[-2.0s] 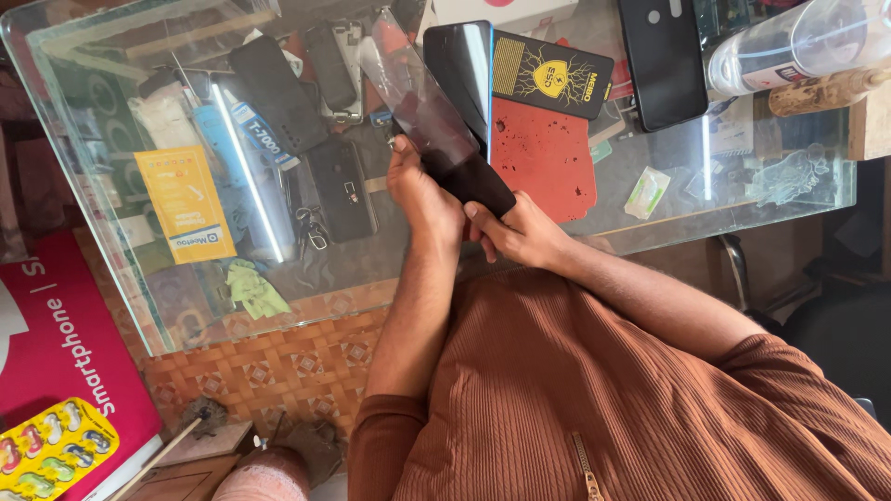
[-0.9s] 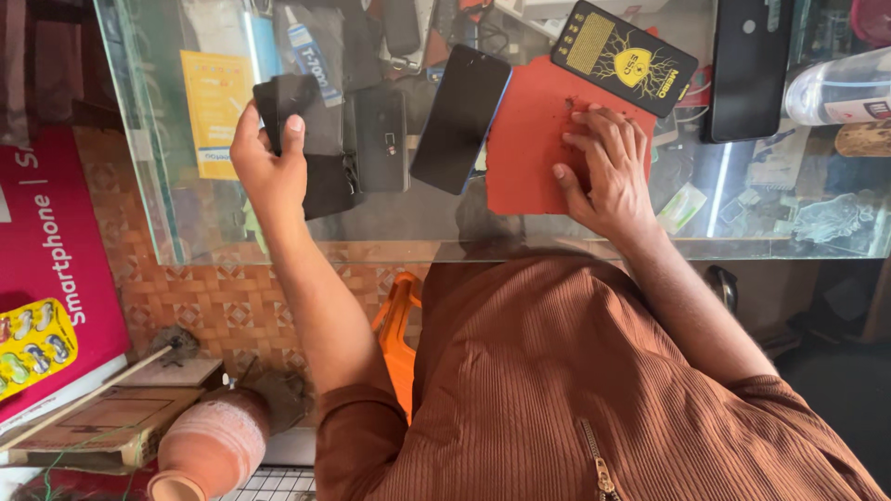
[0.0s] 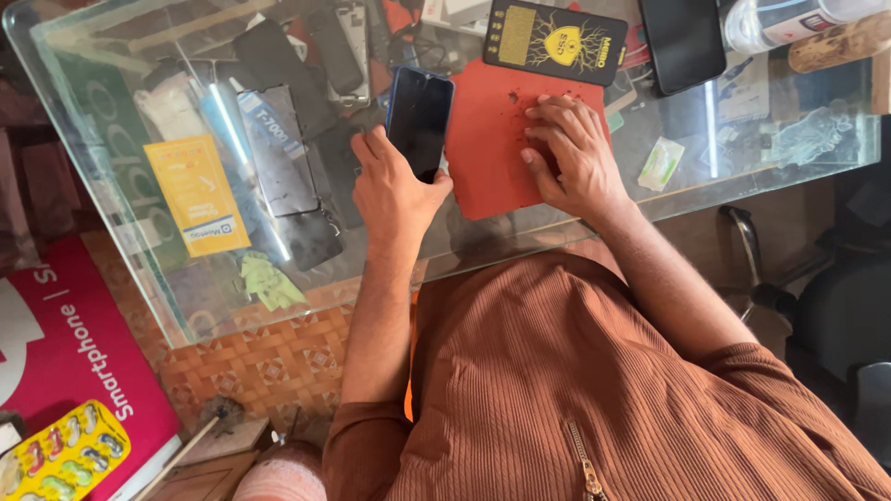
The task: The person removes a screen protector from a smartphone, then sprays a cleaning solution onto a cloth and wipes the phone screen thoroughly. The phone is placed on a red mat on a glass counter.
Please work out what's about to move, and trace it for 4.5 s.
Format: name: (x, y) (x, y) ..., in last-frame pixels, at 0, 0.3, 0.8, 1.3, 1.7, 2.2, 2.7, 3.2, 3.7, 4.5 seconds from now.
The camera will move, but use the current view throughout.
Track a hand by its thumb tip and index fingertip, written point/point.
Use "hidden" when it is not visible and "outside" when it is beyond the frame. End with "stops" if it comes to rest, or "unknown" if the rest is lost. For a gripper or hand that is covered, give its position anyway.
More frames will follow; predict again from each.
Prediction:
blue-edged smartphone: (418, 128) (471, 154) (506, 144) (521, 126) (521, 126) (521, 126) (521, 126) (521, 126) (517, 125) (525, 91)
black and yellow screen protector pack: (554, 42) (554, 42) (541, 20) (552, 57) (495, 133) (511, 131) (510, 134) (510, 131) (531, 20) (498, 14)
left hand: (443, 167)/(384, 132) (463, 168)/(457, 154) (519, 180)/(515, 167) (475, 160)/(471, 153) (500, 168)/(492, 159) (485, 186)/(455, 170) (463, 174)/(425, 80) (472, 177)/(426, 76) (470, 166)/(425, 84) (489, 159)/(449, 113)
right hand: (524, 151)/(526, 130) (545, 120)/(543, 72) (558, 77)/outside (606, 90)/(571, 19) (554, 130)/(528, 77) (543, 177)/(537, 134) (544, 179)/(589, 84) (544, 161)/(571, 83) (565, 41)/(590, 9) (755, 195)/(742, 203)

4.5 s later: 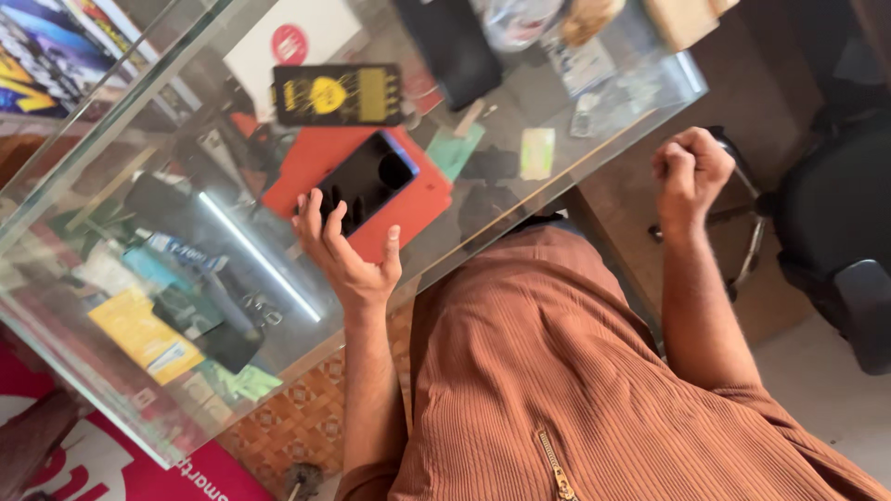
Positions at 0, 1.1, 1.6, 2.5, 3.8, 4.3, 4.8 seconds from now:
blue-edged smartphone: (362, 186) (380, 180) (381, 199) (375, 180) stops
light green cloth: (246, 380) (246, 380) (246, 380) (246, 380) (251, 364) (378, 357) (355, 228)
left hand: (396, 223)/(341, 202) (379, 201)/(350, 195) (402, 218)/(387, 203) (431, 231)/(376, 231) (292, 369)/(278, 372) (365, 351)/(369, 340) (381, 214)/(367, 188)
right hand: (678, 145)/(669, 157) (630, 123)/(645, 125) (602, 133)/(619, 135) (483, 195)/(478, 145) (475, 114)/(475, 105) (550, 59)/(575, 11) outside

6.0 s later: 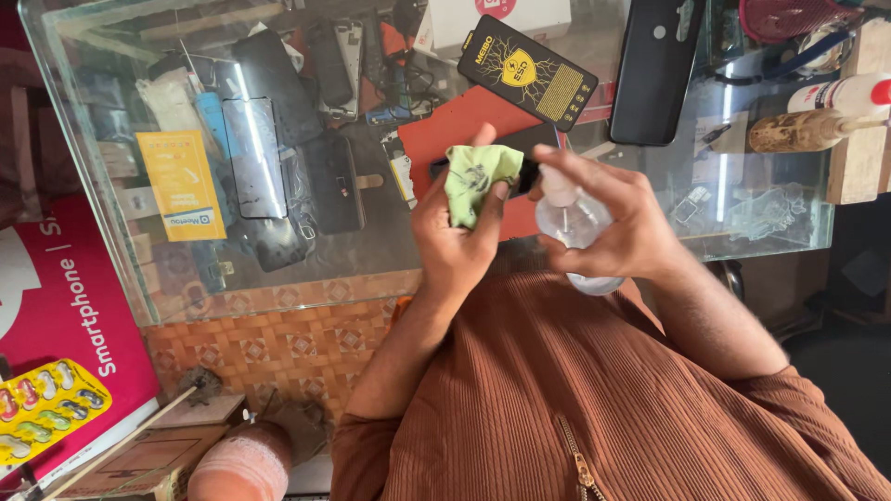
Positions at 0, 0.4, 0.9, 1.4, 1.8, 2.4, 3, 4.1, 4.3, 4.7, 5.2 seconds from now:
light green cloth: (480, 181) (488, 197) (489, 199) (495, 206) (499, 199) (505, 199) (517, 200) (508, 225) (508, 220) (525, 224) (526, 162)
clear plastic spray bottle: (579, 231) (572, 232) (569, 230) (570, 231) (571, 232) (574, 231) (572, 231) (828, 165) stops
left hand: (498, 185)/(487, 149) (505, 191)/(502, 178) (504, 191)/(499, 174) (509, 196)/(505, 155) (511, 194)/(507, 155) (514, 193)/(511, 153) (521, 197)/(522, 157) (497, 205)/(492, 196) (498, 205)/(494, 194) (509, 218)/(499, 205) (476, 220)/(437, 178)
right hand: (551, 244)/(549, 146) (544, 242)/(523, 161) (547, 249)/(524, 169) (549, 248)/(524, 171) (550, 249)/(527, 182) (552, 250)/(534, 186) (548, 245)/(538, 186) (878, 134)/(884, 131) (857, 174)/(880, 162) (529, 209)/(536, 208) (542, 181)/(533, 158)

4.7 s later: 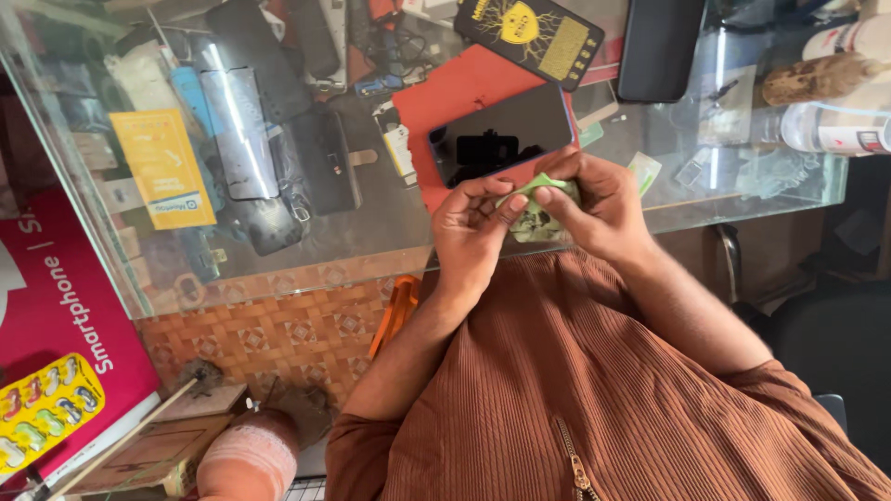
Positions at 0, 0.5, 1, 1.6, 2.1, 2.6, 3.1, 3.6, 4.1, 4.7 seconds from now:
blue-edged smartphone: (501, 135) (501, 135) (496, 147) (496, 143) (498, 141) (492, 146) (494, 143) (500, 140) (505, 147) (524, 153)
light green cloth: (539, 207) (545, 138) (547, 121) (453, 172) (451, 155) (516, 116) (552, 100) (577, 112) (580, 120) (487, 134)
left hand: (513, 199)/(502, 186) (477, 203)/(435, 160) (471, 199)/(420, 139) (468, 198)/(417, 139) (467, 198)/(417, 137) (473, 199)/(415, 134) (472, 196)/(419, 135) (469, 194)/(421, 138) (471, 196)/(426, 142) (478, 197)/(430, 141)
right hand: (536, 189)/(542, 188) (546, 158)/(536, 134) (546, 160)/(524, 129) (472, 198)/(448, 164) (470, 197)/(450, 152) (517, 144)/(498, 111) (544, 126)/(529, 100) (584, 143)/(567, 108) (585, 145)/(567, 104) (501, 181)/(495, 153)

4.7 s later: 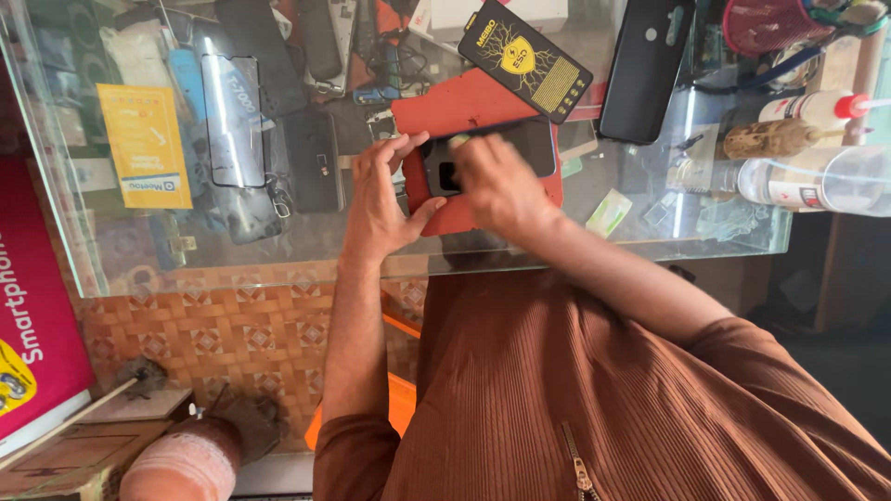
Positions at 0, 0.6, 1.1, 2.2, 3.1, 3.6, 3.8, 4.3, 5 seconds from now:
light green cloth: (461, 142) (430, 188) (428, 188) (436, 192) (431, 151) (420, 163) (452, 147) (439, 158) (508, 135)
left hand: (446, 200)/(406, 139) (432, 201)/(401, 141) (429, 205)/(396, 144) (414, 205)/(395, 141) (434, 204)/(383, 129) (432, 209)/(390, 132) (439, 205)/(386, 128) (442, 208)/(398, 129) (442, 209)/(407, 138)
right hand: (469, 188)/(467, 161) (455, 215)/(429, 184) (457, 219)/(429, 183) (462, 223)/(433, 188) (437, 190)/(421, 150) (436, 186)/(425, 151) (441, 186)/(436, 143) (461, 177)/(454, 156) (503, 160)/(493, 135)

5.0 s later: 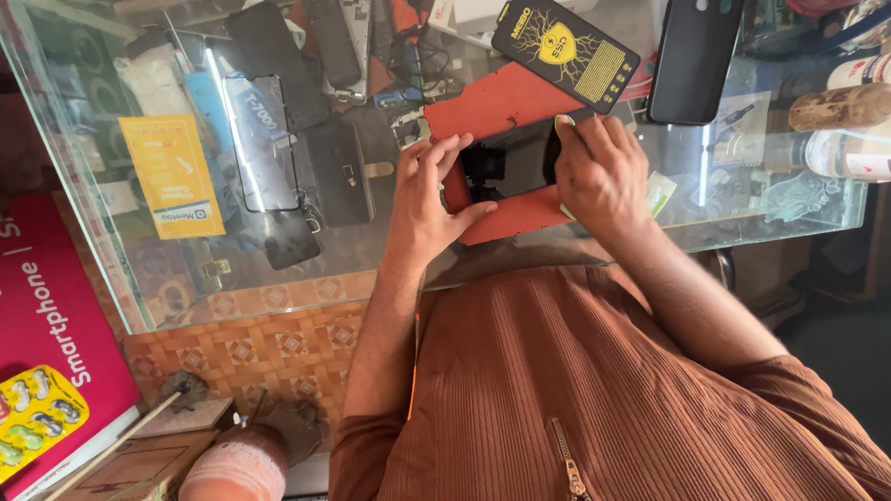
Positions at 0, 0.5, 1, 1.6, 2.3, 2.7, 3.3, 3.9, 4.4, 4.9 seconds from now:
light green cloth: (564, 122) (565, 132) (538, 133) (549, 144) (559, 152) (584, 138) (488, 163) (480, 188) (511, 184) (497, 163)
right hand: (559, 149)/(548, 124) (559, 159)/(549, 145) (528, 166)/(525, 153) (567, 166)/(555, 139) (552, 183)/(543, 157) (579, 168)/(574, 135) (506, 199)/(494, 165) (510, 217)/(483, 186) (539, 208)/(508, 182) (513, 188)/(484, 158)

